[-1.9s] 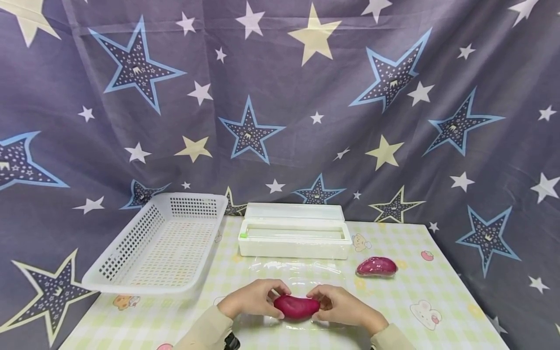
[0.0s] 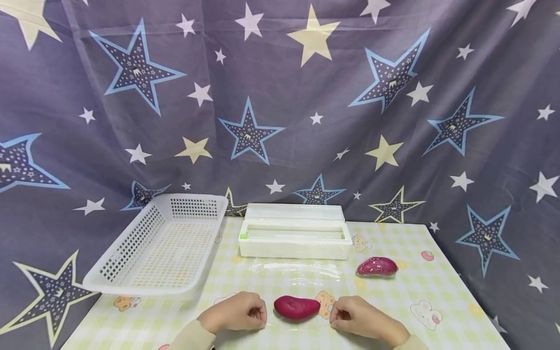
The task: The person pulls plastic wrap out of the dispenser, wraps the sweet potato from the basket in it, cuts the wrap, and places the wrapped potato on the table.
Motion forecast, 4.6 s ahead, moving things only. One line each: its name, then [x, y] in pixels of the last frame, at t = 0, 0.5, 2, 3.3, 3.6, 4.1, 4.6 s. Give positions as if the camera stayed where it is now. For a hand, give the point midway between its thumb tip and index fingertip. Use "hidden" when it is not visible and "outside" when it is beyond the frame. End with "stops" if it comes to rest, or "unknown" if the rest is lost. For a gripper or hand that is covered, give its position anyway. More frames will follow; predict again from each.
purple sweet potato: [297, 308] [297, 308] [297, 293] [299, 281] [299, 282] [300, 288] [300, 290]
clear plastic wrap sheet: [297, 290] [296, 289] [296, 282] [299, 276] [300, 277] stops
left hand: [257, 321] [259, 312] [268, 282] [288, 272] [291, 276] [291, 283] [291, 285]
right hand: [324, 321] [323, 312] [316, 289] [317, 287] [317, 287] [320, 285] [313, 272]

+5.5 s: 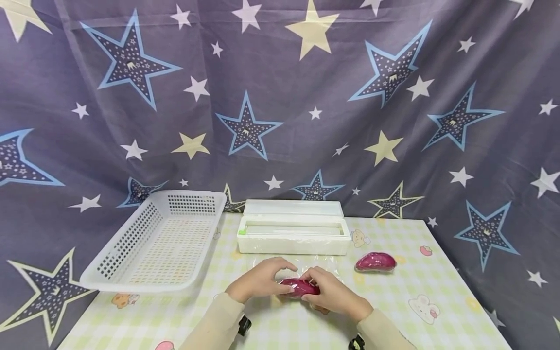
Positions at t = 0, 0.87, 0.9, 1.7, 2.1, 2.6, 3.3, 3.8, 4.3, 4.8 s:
purple sweet potato: [299, 288] [297, 280] [297, 280] [297, 272] [296, 270] [296, 269] [295, 263] [296, 261] stops
clear plastic wrap sheet: [300, 278] [297, 272] [297, 272] [297, 267] [296, 265] [296, 265] [294, 261] [296, 259] stops
left hand: [289, 279] [286, 278] [285, 278] [283, 263] [281, 260] [280, 259] [274, 257] [286, 260] stops
right hand: [294, 287] [294, 278] [294, 277] [298, 263] [298, 261] [292, 264] [290, 263] [290, 260] [291, 258] [298, 254]

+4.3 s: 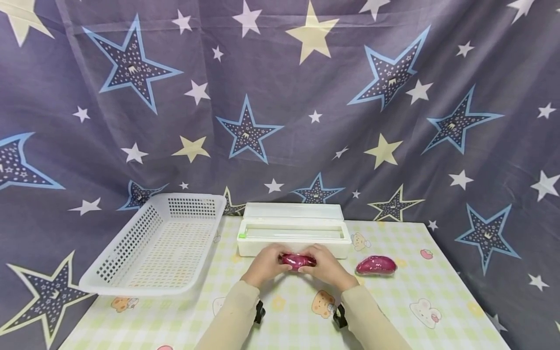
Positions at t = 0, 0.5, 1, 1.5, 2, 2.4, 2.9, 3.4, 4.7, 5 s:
green slide cutter: [242, 235] [242, 235] [242, 235] [242, 235] [242, 235] [242, 235] [245, 236] [248, 235] [262, 235] [264, 235]
left hand: [284, 259] [284, 260] [282, 258] [275, 254] [248, 233] [242, 234] [243, 236] [244, 236] [254, 236] [258, 233]
right hand: [292, 261] [299, 257] [318, 241] [332, 239] stops

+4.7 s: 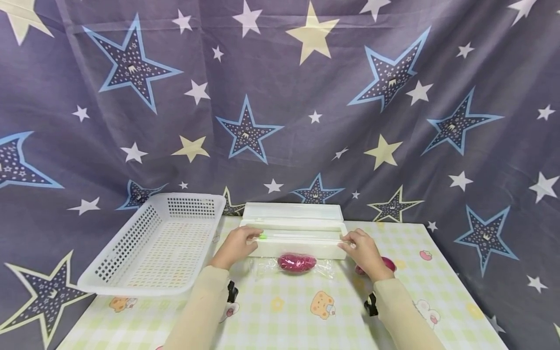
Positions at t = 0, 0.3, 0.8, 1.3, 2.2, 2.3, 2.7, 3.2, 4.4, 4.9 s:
green slide cutter: [262, 235] [263, 235] [265, 235] [268, 236] [288, 237] [290, 237] [294, 238] [302, 239] [338, 240] [342, 240]
left hand: [253, 236] [257, 233] [257, 235] [260, 236] [281, 237] [282, 237] [286, 237] [295, 237] [329, 237] [333, 237]

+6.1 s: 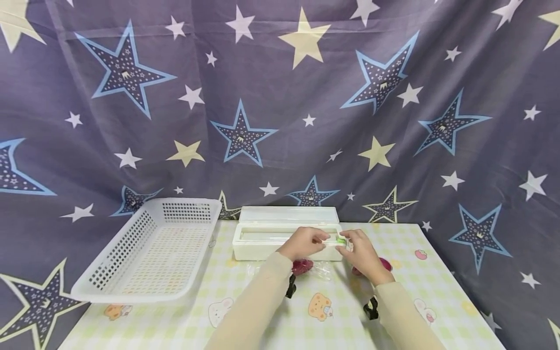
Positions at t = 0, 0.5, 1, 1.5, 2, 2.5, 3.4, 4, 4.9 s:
purple sweet potato: [299, 265] [299, 265] [293, 270] [292, 269] [292, 274] [293, 280] [292, 294] [291, 305] [294, 299]
clear plastic wrap sheet: [313, 268] [313, 268] [294, 266] [294, 265] [293, 268] [293, 272] [294, 280] [293, 293] [294, 290]
left hand: [320, 240] [295, 244] [280, 257] [278, 265] [279, 269] [279, 275] [280, 286] [278, 297] [277, 286]
right hand: [332, 239] [319, 248] [298, 261] [294, 265] [295, 270] [295, 275] [298, 288] [298, 301] [298, 287]

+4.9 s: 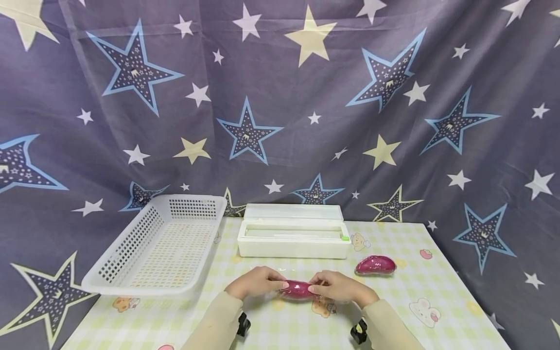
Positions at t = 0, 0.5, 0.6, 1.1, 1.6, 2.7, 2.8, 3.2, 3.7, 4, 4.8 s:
purple sweet potato: [298, 290] [299, 284] [299, 284] [300, 281] [299, 276] [299, 277] [299, 276] [300, 280] [302, 285] [303, 287] [308, 288]
clear plastic wrap sheet: [298, 285] [299, 282] [299, 282] [300, 280] [299, 276] [299, 277] [299, 276] [304, 287] [307, 292] [309, 294] [311, 294]
left hand: [281, 283] [283, 270] [284, 269] [287, 277] [288, 270] [285, 265] [285, 268] [291, 277] [292, 280] [293, 281] [301, 279]
right hand: [302, 284] [302, 277] [302, 277] [302, 274] [300, 270] [297, 276] [297, 277] [298, 281] [299, 284] [301, 287] [305, 283]

